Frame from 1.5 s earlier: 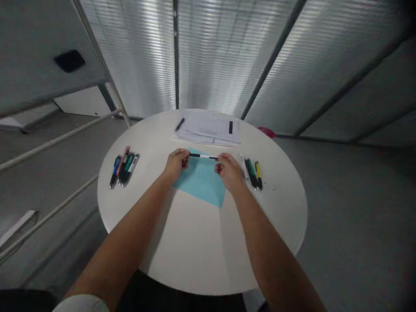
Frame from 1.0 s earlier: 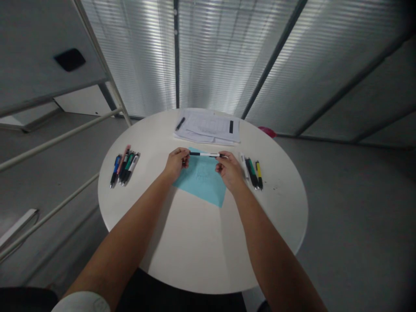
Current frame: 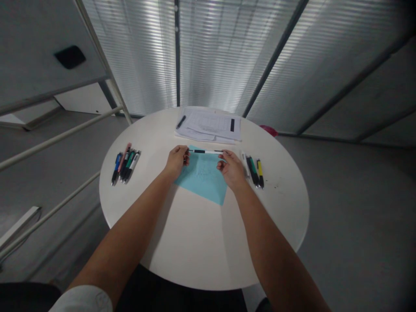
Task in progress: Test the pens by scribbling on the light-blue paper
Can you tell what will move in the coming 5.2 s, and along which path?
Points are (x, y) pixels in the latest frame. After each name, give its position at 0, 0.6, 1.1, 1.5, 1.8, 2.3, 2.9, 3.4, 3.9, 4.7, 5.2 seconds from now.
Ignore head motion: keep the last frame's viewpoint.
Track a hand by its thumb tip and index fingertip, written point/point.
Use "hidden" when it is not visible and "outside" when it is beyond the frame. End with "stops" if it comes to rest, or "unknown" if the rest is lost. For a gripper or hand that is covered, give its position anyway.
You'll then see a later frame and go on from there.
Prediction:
white pen with black grip: (210, 152) (214, 151) (218, 150) (217, 150) (217, 151) (217, 152) (214, 154) (214, 153) (217, 151) (223, 155) (225, 156)
left hand: (189, 147)/(188, 150) (183, 143)/(183, 146) (191, 155)/(190, 154) (191, 160)/(191, 159) (189, 161)/(191, 156) (197, 154)/(196, 150) (202, 157)/(200, 154) (199, 152)/(197, 153) (197, 150)/(196, 152) (193, 148)/(191, 149) (194, 148)/(191, 150)
right hand: (223, 152)/(224, 152) (227, 149)/(228, 152) (230, 149)/(230, 152) (229, 149)/(230, 152) (230, 149)/(230, 152) (229, 150)/(230, 152) (227, 150)/(227, 152) (229, 150)/(228, 152) (232, 149)/(231, 152) (240, 146)/(238, 150) (240, 147)/(237, 148)

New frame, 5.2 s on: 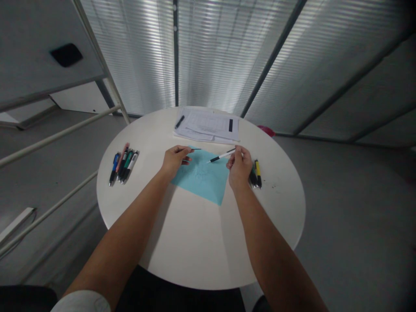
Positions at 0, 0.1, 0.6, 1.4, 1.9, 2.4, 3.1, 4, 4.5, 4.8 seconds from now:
white pen with black grip: (223, 156) (223, 156) (227, 152) (211, 158) stops
thin black ink refill: (194, 149) (193, 149) (193, 150) (198, 154) (202, 159) (202, 157) (203, 154) (201, 158) stops
left hand: (192, 148)/(190, 150) (192, 148)/(190, 150) (192, 149)/(190, 150) (196, 151)/(193, 155) (200, 156)/(198, 158) (194, 154)/(192, 153) (192, 161)/(195, 159) (180, 159)/(183, 156) stops
right hand: (238, 147)/(235, 148) (238, 147)/(235, 147) (245, 147)/(242, 150) (212, 164)/(211, 164) (209, 162)/(208, 160) (211, 159)/(210, 159) (212, 158)/(212, 160) (210, 163)/(210, 164) (231, 155)/(226, 157) (223, 162)/(220, 161)

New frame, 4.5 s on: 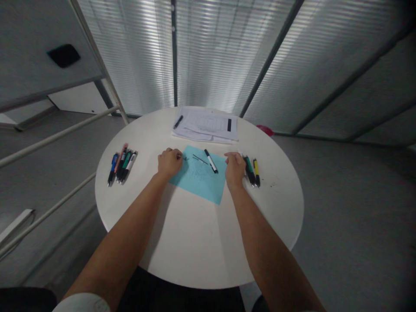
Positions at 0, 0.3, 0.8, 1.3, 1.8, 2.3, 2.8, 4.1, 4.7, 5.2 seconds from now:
left hand: (179, 158)/(182, 156) (180, 158)/(184, 154) (178, 158)/(182, 156) (179, 158)/(181, 155) (191, 161)/(195, 156) (198, 167)/(202, 162) (202, 169)/(202, 167) (201, 168)/(202, 170) (192, 152)/(196, 151) (185, 144)/(184, 142)
right hand: (230, 154)/(225, 156) (222, 162)/(219, 161) (220, 162)/(215, 157) (221, 161)/(218, 158) (213, 161)/(213, 160) (211, 163)/(212, 161) (213, 162)/(212, 160) (214, 162)/(212, 160) (216, 159)/(214, 157) (211, 160)/(208, 159)

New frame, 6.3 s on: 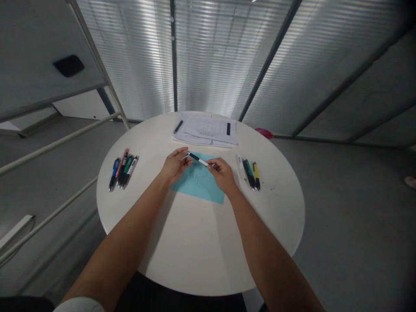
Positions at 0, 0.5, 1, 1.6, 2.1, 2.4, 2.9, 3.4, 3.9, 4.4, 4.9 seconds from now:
white pen with black grip: (202, 161) (212, 151) (221, 155) (215, 163) (213, 166) (217, 162) (216, 163) (217, 161) (218, 163) (216, 168) (215, 169)
thin black ink refill: (201, 162) (201, 162) (201, 162) (201, 162) (200, 161) (202, 155) (198, 153) (186, 151) (187, 152) (192, 154) (191, 154)
left hand: (189, 152)/(187, 149) (180, 154)/(180, 150) (180, 154)/(181, 152) (181, 156)/(182, 154) (181, 156)/(183, 155) (183, 156)/(185, 155) (204, 161)/(204, 162) (196, 152)/(198, 155) (196, 151)/(199, 153) (199, 153)/(202, 156) (200, 155)/(201, 158)
right hand: (208, 166)/(206, 164) (216, 158)/(216, 156) (220, 159)/(218, 153) (216, 166)/(212, 162) (210, 167)/(210, 168) (214, 161)/(213, 162) (209, 161)/(208, 162) (210, 160)/(208, 164) (212, 162)/(210, 153) (206, 165)/(204, 165) (205, 164)/(205, 165)

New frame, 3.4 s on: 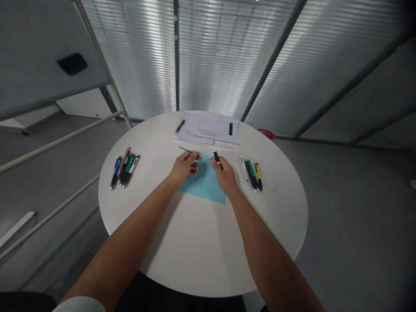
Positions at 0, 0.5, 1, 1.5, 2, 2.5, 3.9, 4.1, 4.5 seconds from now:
thin black ink refill: (188, 151) (188, 151) (193, 154) (193, 154) (198, 156) (219, 153) (213, 156) stops
left hand: (198, 152)/(199, 155) (198, 151)/(201, 153) (201, 153)/(204, 156) (202, 155)/(203, 158) (208, 160)/(210, 162) (198, 165)/(205, 160) (194, 166)/(195, 166) (194, 166)/(195, 166) (193, 161)/(195, 160)
right hand: (212, 160)/(210, 164) (214, 162)/(212, 153) (207, 164)/(206, 165) (207, 164)/(206, 165) (208, 164)/(206, 166) (221, 157)/(214, 162) (215, 159)/(211, 165) stops

